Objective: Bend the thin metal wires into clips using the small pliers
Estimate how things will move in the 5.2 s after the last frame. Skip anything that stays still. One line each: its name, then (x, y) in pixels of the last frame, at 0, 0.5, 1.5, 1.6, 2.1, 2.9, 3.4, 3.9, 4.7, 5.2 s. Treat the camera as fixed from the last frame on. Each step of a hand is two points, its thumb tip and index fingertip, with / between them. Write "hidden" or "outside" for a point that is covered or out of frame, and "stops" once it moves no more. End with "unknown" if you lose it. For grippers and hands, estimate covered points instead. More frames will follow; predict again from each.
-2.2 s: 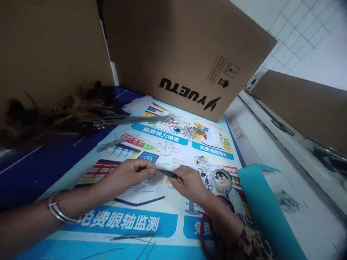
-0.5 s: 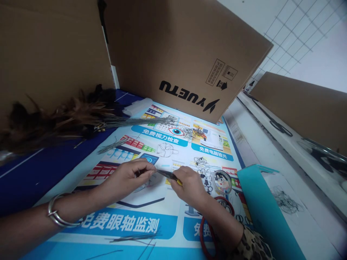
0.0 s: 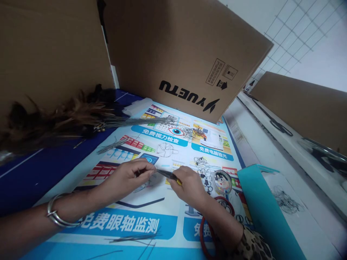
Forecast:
small pliers with yellow-black handles: (170, 176) (170, 177) (170, 176) (171, 174) (167, 180) (169, 174) (169, 183) (171, 184) stops
thin metal wire: (155, 170) (156, 170) (155, 168) (154, 166) (143, 152) (142, 150) (143, 151) (146, 155) stops
left hand: (154, 171)/(154, 175) (155, 171)/(154, 176) (153, 171)/(153, 175) (153, 168)/(152, 173) (143, 153)/(142, 159) (141, 150)/(137, 158) (143, 151)/(139, 159) (145, 155)/(143, 162) stops
right hand: (170, 181)/(174, 182) (169, 181)/(173, 183) (169, 180)/(172, 182) (169, 179)/(173, 180) (168, 184)/(171, 182) (169, 178)/(174, 176) (171, 187)/(175, 185) stops

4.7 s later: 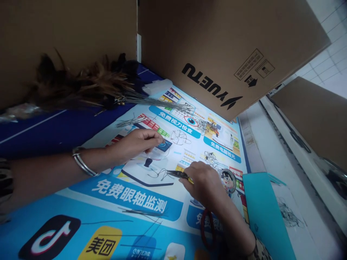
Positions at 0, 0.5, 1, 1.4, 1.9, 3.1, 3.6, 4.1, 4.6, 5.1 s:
small pliers with yellow-black handles: (180, 175) (181, 173) (179, 175) (179, 175) (181, 179) (178, 179) (179, 170) (184, 171) (178, 172) (190, 169)
right hand: (182, 179)/(186, 177) (183, 177)/(187, 175) (181, 179)/(186, 178) (179, 178)/(184, 177) (182, 184)/(188, 181) (178, 188)/(179, 185) (179, 176)/(183, 178) (185, 176)/(189, 175) (184, 176)/(185, 177) (195, 171)/(197, 172)

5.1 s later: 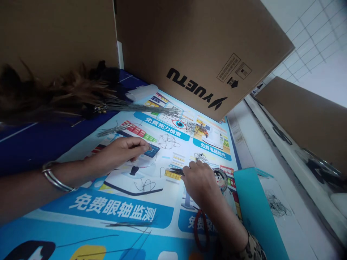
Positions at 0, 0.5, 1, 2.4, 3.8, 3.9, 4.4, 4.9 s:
small pliers with yellow-black handles: (179, 172) (175, 170) (170, 168) (170, 175) (170, 174) stops
thin metal wire: (150, 147) (149, 146) (149, 146) (150, 147) (158, 163) stops
small bent wire piece: (163, 171) (159, 172) (157, 172) (159, 172) (161, 162) (161, 161) (160, 163) hidden
left hand: (150, 147)/(147, 152) (149, 146)/(146, 151) (149, 146)/(147, 151) (149, 146)/(147, 151) (158, 164)/(154, 171) (159, 163)/(155, 168) (158, 165)/(156, 168) (158, 165)/(153, 170)
right hand: (184, 173)/(186, 175) (176, 174)/(180, 173) (178, 167)/(176, 166) (181, 177)/(178, 176) (166, 188)/(166, 185) (166, 189)/(166, 187) (166, 186)/(166, 186) (167, 184)/(167, 185)

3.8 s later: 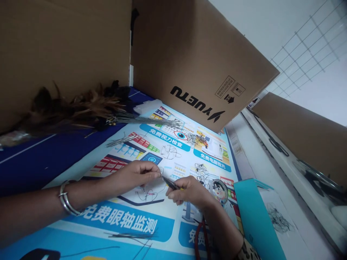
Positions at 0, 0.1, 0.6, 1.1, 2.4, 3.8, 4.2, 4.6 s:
small pliers with yellow-black handles: (171, 184) (172, 184) (172, 183) (173, 182) (172, 178) (177, 176) (179, 174) (175, 177)
right hand: (168, 198)/(168, 195) (168, 199)/(168, 197) (169, 195)/(168, 196) (170, 193)/(168, 195) (170, 180)/(172, 177) (182, 177)/(182, 172) (182, 177)/(183, 174) (176, 182)/(179, 179)

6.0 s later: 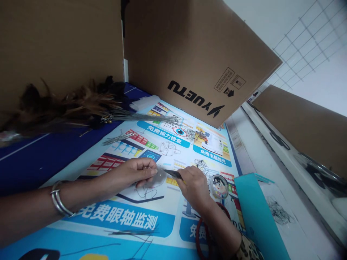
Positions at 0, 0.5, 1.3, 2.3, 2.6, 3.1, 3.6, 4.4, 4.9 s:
left hand: (159, 169)/(152, 178) (160, 172)/(152, 181) (157, 170)/(154, 174) (155, 173)/(152, 178) (155, 171)/(153, 176) (155, 176)/(153, 180) (157, 174)/(154, 177) (157, 174)/(151, 179) (158, 169)/(154, 172)

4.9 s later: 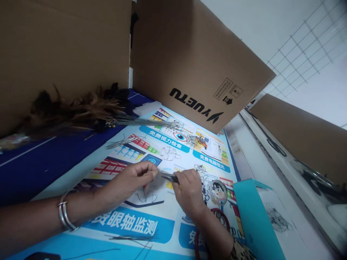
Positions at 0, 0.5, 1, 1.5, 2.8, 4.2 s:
small pliers with yellow-black handles: (172, 178) (170, 179) (169, 181) (170, 181) (175, 178) (175, 186)
left hand: (160, 174)/(156, 176) (161, 177)/(156, 182) (160, 178)/(155, 184) (159, 177)/(154, 184) (158, 166)/(153, 173) (158, 174)/(150, 182)
right hand: (174, 179)/(174, 175) (174, 181)/(173, 175) (172, 183)/(174, 183) (169, 185)/(171, 184) (171, 180)/(173, 180) (162, 192)/(173, 185)

